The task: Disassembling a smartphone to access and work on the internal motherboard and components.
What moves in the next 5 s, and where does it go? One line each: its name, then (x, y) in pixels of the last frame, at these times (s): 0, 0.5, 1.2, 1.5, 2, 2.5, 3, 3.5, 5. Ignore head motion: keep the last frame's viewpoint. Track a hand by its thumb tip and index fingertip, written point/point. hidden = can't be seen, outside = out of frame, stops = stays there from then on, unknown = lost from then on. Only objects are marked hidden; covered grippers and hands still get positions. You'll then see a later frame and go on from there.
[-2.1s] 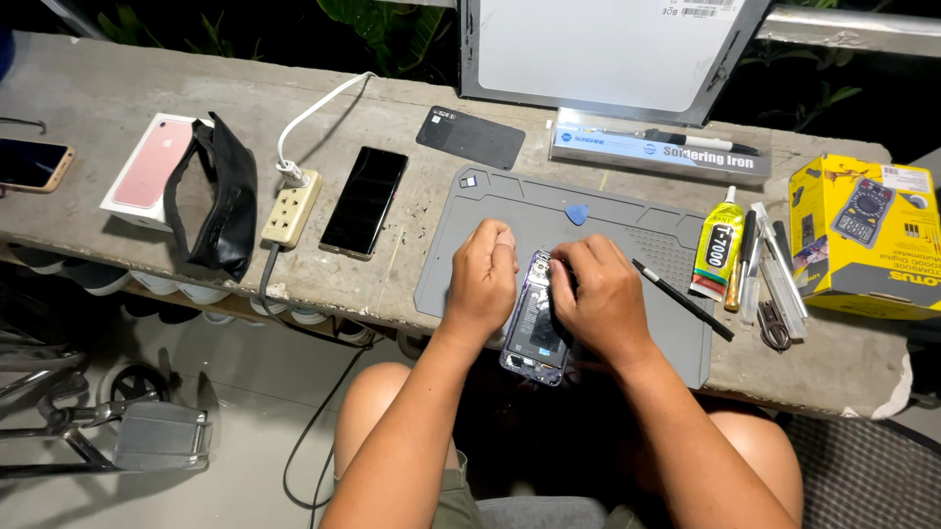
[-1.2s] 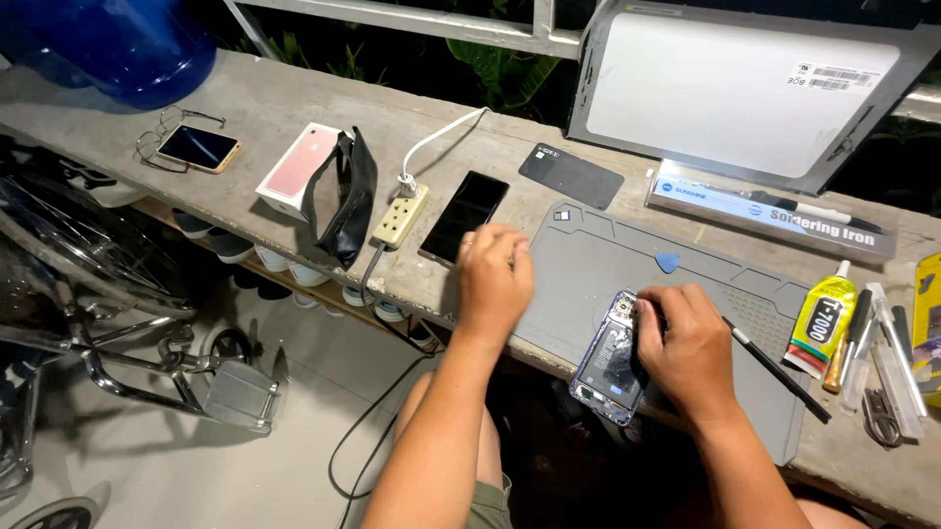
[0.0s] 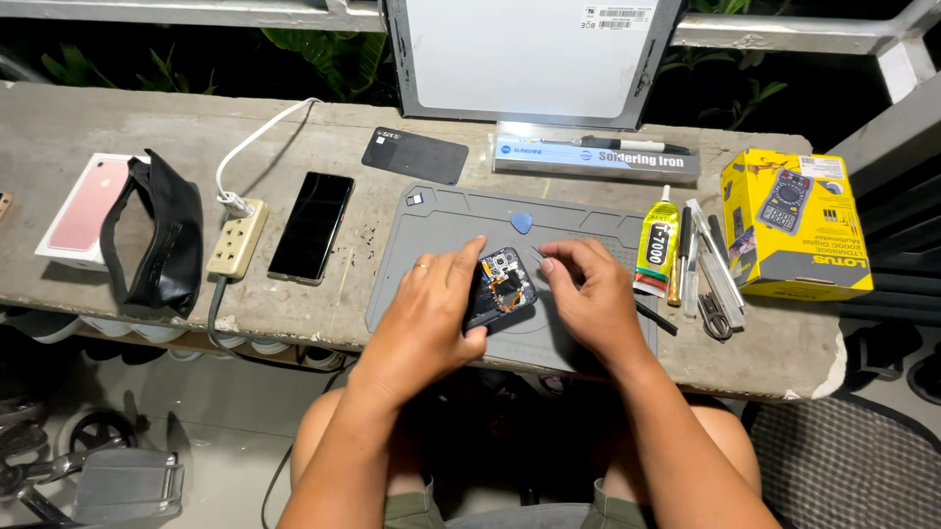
opened purple smartphone with exposed internals: (482, 294) (473, 314) stops
small thin metal blade: (538, 260) (535, 285) (531, 292) stops
left hand: (474, 336)/(477, 237) (455, 348)/(489, 269) (491, 304)/(492, 261) (492, 305)/(491, 261) (490, 304)/(491, 261) (491, 304)/(493, 262) (491, 303)/(493, 262) (491, 303)/(494, 265) (512, 282)/(507, 286)
right hand: (548, 262)/(543, 251) (547, 288)/(539, 282) (542, 301)/(539, 295) (543, 300)/(537, 297) (543, 296)/(534, 295) (544, 295)/(535, 299) (542, 295)/(536, 300) (538, 289)/(536, 292) (539, 295)/(538, 292)

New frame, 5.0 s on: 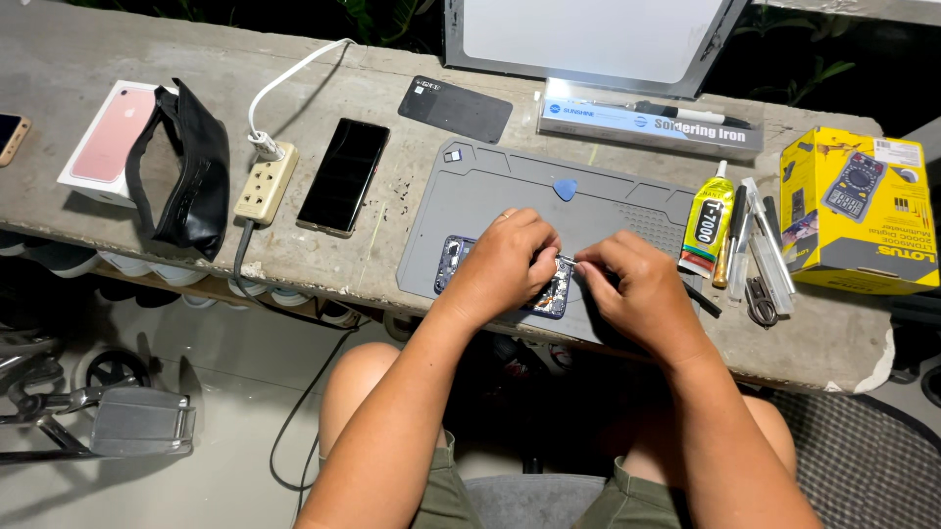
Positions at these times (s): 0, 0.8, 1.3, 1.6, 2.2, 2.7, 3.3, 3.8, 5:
left hand: (555, 250)/(548, 253) (552, 251)/(547, 253) (550, 248)/(548, 251) (546, 253)/(542, 255) (550, 253)/(545, 254) (545, 250)/(539, 252) (541, 240)/(539, 243) (538, 234)/(532, 239) (536, 234)/(532, 239)

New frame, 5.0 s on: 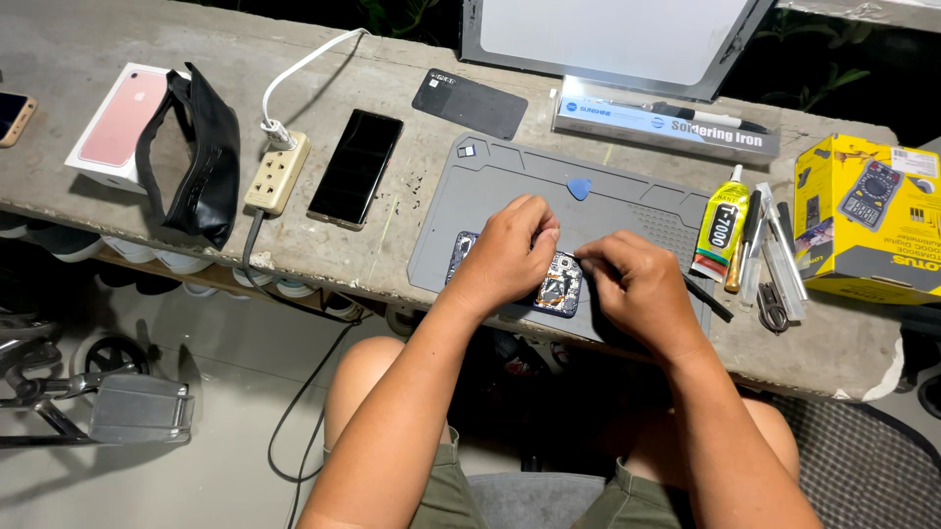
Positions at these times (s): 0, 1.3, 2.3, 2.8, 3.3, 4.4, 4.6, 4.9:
left hand: (551, 232)/(546, 237) (557, 249)/(555, 249) (566, 245)/(560, 253) stops

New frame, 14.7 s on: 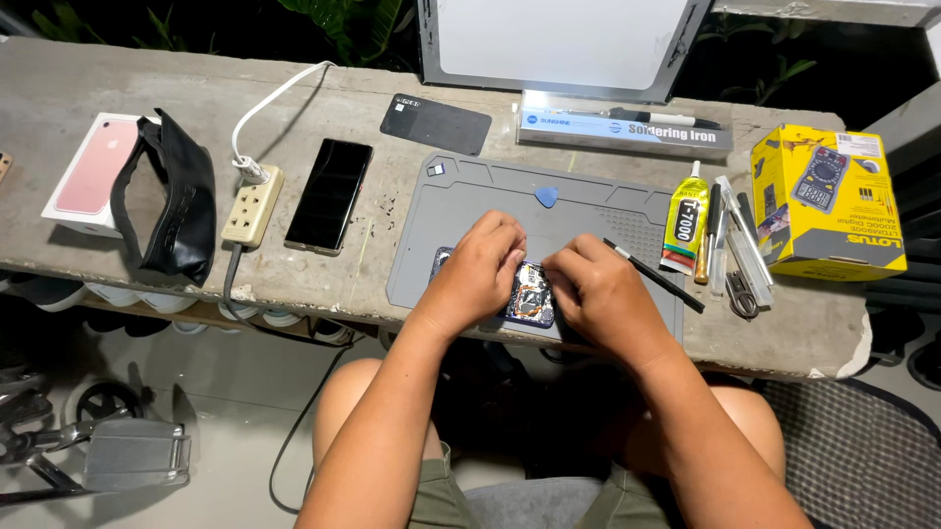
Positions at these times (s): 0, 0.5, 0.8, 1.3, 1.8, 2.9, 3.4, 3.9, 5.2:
small thin metal blade: (534, 264) (532, 264) (531, 263) (534, 262) (552, 259) (537, 265) (531, 263) stops
right hand: (553, 273)/(550, 274) (552, 269)/(555, 278) (547, 266)/(546, 268) (548, 267)/(546, 265) (566, 264)/(560, 260) (551, 273)/(546, 267) (545, 271)/(538, 265) (543, 269)/(536, 268) (542, 263)/(537, 257)

